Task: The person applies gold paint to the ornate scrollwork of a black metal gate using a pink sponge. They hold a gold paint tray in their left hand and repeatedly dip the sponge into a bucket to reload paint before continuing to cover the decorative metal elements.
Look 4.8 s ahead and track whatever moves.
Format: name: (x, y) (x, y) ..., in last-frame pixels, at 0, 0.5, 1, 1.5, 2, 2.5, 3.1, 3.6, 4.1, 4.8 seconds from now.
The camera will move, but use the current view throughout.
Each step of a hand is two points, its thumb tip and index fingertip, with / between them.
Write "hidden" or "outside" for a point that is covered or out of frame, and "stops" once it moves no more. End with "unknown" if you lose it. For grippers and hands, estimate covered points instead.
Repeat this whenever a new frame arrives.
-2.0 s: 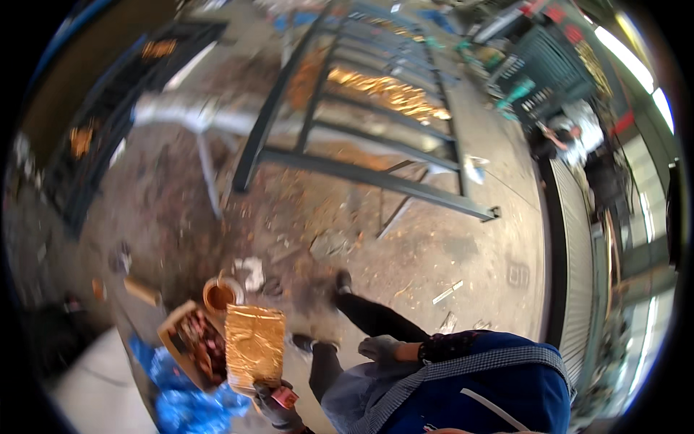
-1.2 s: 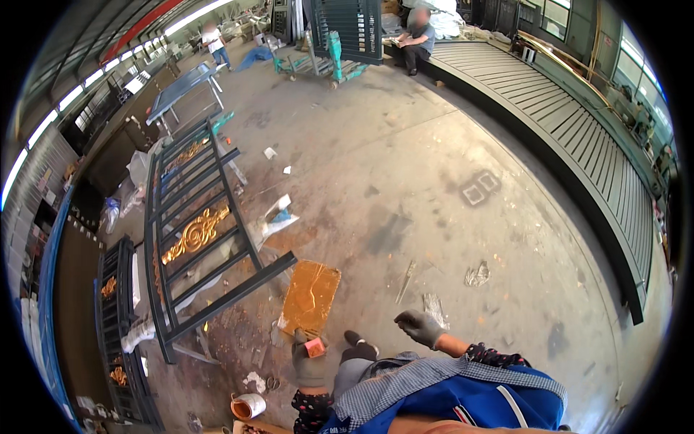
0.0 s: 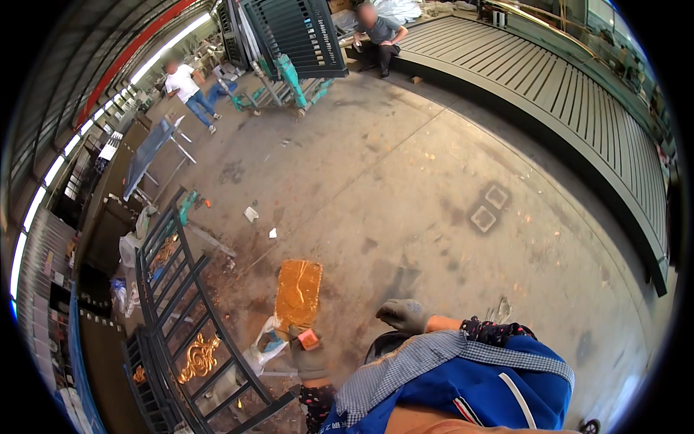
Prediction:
flat gold paint tray: (298, 294) (281, 257) (240, 228) (217, 221) (210, 200) (205, 180) (210, 170) (209, 172) (208, 176) (186, 202)
pink sponge: (309, 340) (294, 294) (252, 256) (229, 238) (220, 216) (214, 192) (223, 177) (231, 152) (220, 147) (192, 167)
left hand: (289, 333)/(303, 330) (274, 292)/(283, 288) (238, 253)/(243, 248) (221, 235)/(223, 235) (218, 212)/(216, 214) (203, 191)/(213, 190) (207, 181)/(215, 182) (208, 180)/(211, 181) (206, 184)/(212, 184) (185, 209)/(190, 210)
right hand: (384, 319)/(380, 316) (342, 274)/(336, 269) (280, 236)/(276, 235) (252, 195)/(248, 195) (233, 185)/(230, 184) (215, 190)/(216, 185) (220, 182)/(222, 176) (234, 152)/(234, 149) (221, 142)/(220, 147) (193, 165)/(191, 165)

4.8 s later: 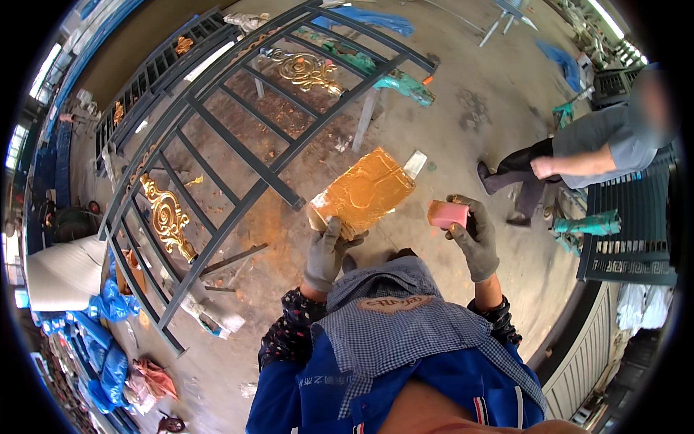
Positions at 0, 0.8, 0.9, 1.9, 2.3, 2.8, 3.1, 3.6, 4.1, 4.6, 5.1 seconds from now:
flat gold paint tray: (361, 194) (331, 113) (323, 112) (267, 96) (271, 97) (270, 93) (270, 87) (263, 94) (256, 101) (254, 110) (254, 118)
pink sponge: (448, 215) (398, 81) (388, 74) (301, 59) (302, 61) (306, 63) (301, 72) (306, 79) (300, 94) (319, 94) (302, 116)
left hand: (333, 219)/(345, 208) (313, 134)/(316, 133) (309, 133)/(312, 133) (260, 109)/(262, 114) (269, 107)/(272, 116) (268, 102)/(266, 112) (268, 97)/(271, 103) unknown
right hand: (452, 225)/(456, 202) (402, 87)/(399, 69) (392, 80)/(390, 63) (304, 60)/(297, 58) (304, 61)/(295, 58) (311, 62)/(303, 64) (303, 73)/(296, 72) (308, 79)/(301, 74) (305, 93)/(293, 93) (323, 93)/(317, 94) (298, 107)/(293, 118)

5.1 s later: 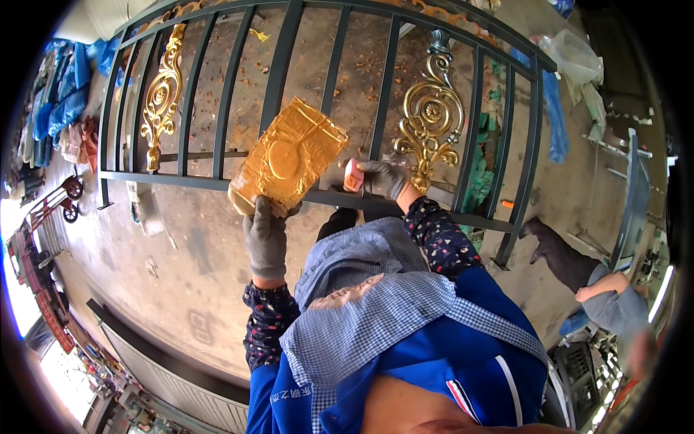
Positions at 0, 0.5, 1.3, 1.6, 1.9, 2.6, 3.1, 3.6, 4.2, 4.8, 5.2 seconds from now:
flat gold paint tray: (288, 158) (299, 139) (329, 150) (367, 151) (391, 152) (403, 145) (409, 140) (417, 134) (382, 90) (371, 78) (400, 84)
pink sponge: (354, 176) (435, 134) (390, 166) (422, 157) (443, 141) (446, 142) (435, 160) (447, 149) (462, 68) (460, 78) (480, 97)
left hand: (257, 201)/(265, 185) (267, 180)/(280, 169) (299, 180)/(316, 167) (334, 174)/(348, 163) (357, 171)/(367, 163) (374, 162)/(385, 163) (381, 158)/(392, 161) (392, 154)/(400, 154) (352, 104)/(359, 103) (349, 92)/(351, 91) (374, 89)/(381, 92)
right hand: (363, 163)/(346, 163) (441, 132)/(421, 117) (397, 179)/(403, 146) (424, 169)/(435, 141) (442, 155)/(451, 127) (447, 156)/(449, 130) (442, 168)/(440, 142) (449, 163)/(449, 138) (464, 72)/(466, 64) (464, 78)/(462, 74) (485, 100)/(482, 93)

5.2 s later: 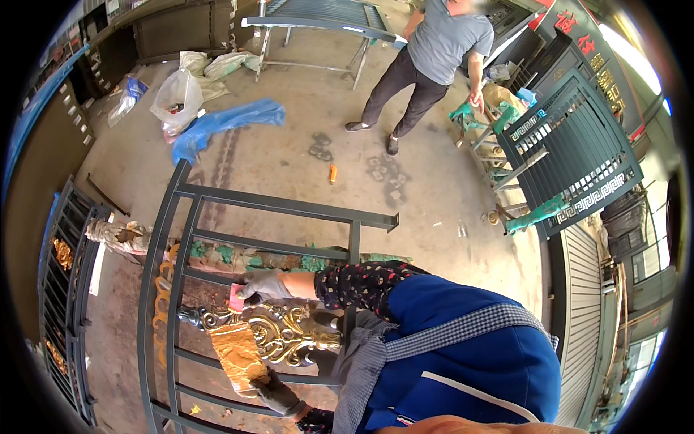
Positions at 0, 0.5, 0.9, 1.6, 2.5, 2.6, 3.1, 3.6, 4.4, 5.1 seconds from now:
flat gold paint tray: (240, 357) (247, 353) (244, 360) (236, 370) (233, 371) (234, 371) (235, 372) (230, 377) stops
pink sponge: (236, 297) (247, 291) (244, 296) (244, 303) (245, 304) (246, 304) (247, 309) (195, 300) (184, 311) (186, 322)
left hand: (251, 384)/(250, 370) (259, 379)/(257, 364) (257, 382)/(257, 370) (246, 395)/(239, 384) (245, 391)/(244, 381) (249, 390)/(244, 382) (251, 393)/(246, 386) (243, 402)/(240, 391) stops
right hand: (238, 296)/(231, 292) (247, 290)/(244, 287) (244, 293)/(243, 292) (246, 302)/(244, 300) (247, 302)/(243, 297) (248, 303)/(243, 298) (250, 308)/(243, 299) (197, 306)/(191, 294) (189, 315)/(180, 306) (191, 322)/(181, 316)

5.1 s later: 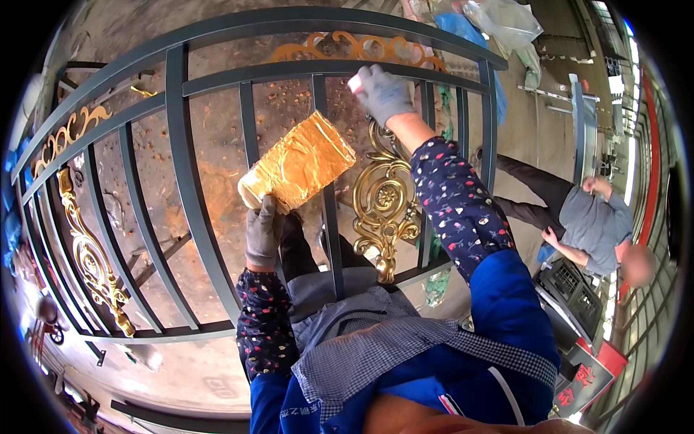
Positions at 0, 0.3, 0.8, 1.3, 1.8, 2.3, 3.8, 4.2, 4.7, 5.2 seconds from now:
flat gold paint tray: (297, 163) (298, 163) (296, 164) (290, 167) (286, 170) (284, 170) (288, 165) (285, 167) stops
pink sponge: (357, 85) (357, 96) (382, 113) (399, 99) (394, 96) (395, 89) (366, 127) (394, 107) (405, 115) (386, 130)
left hand: (268, 198)/(273, 186) (267, 198)/(272, 184) (265, 199)/(273, 193) (259, 198)/(264, 185) (254, 199)/(263, 185) (256, 200)/(263, 184) (259, 199)/(261, 181) (257, 199)/(260, 179) stops
right hand: (359, 92)/(365, 77) (361, 105)/(366, 92) (383, 118)/(390, 105) (394, 103)/(405, 94) (392, 99)/(398, 93) (395, 89)/(396, 89) (375, 128)/(372, 116) (389, 110)/(397, 104) (402, 120)/(408, 109) (394, 130)/(386, 119)

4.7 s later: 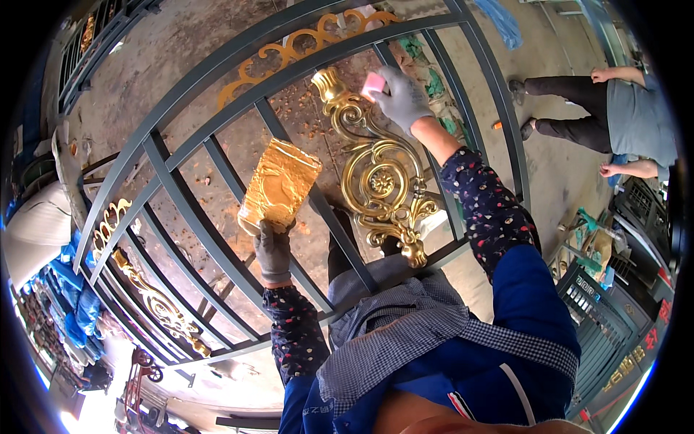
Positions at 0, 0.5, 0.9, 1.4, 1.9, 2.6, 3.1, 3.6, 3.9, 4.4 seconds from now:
flat gold paint tray: (280, 187) (278, 187) (278, 186) (279, 186) (278, 185) (287, 181) (341, 173) (358, 172) (331, 180) (328, 183)
pink sponge: (373, 86) (358, 111) (363, 107) (342, 132) (338, 119) (360, 134) (364, 202) (398, 201) (382, 96) (347, 72)
left hand: (261, 224)/(262, 205) (260, 225)/(262, 207) (261, 224)/(261, 206) (262, 223)/(261, 205) (261, 221)/(261, 203) (268, 219)/(275, 202) (330, 211)/(333, 197) (337, 209)/(346, 199) (318, 217)/(321, 202) (313, 222)/(318, 208)
right hand: (373, 92)/(374, 78) (367, 108)/(353, 101) (372, 105)/(359, 100) (351, 131)/(337, 122) (344, 122)/(340, 112) (365, 139)/(356, 121) (368, 209)/(362, 191) (401, 205)/(397, 189) (380, 100)/(382, 86) (342, 76)/(344, 73)

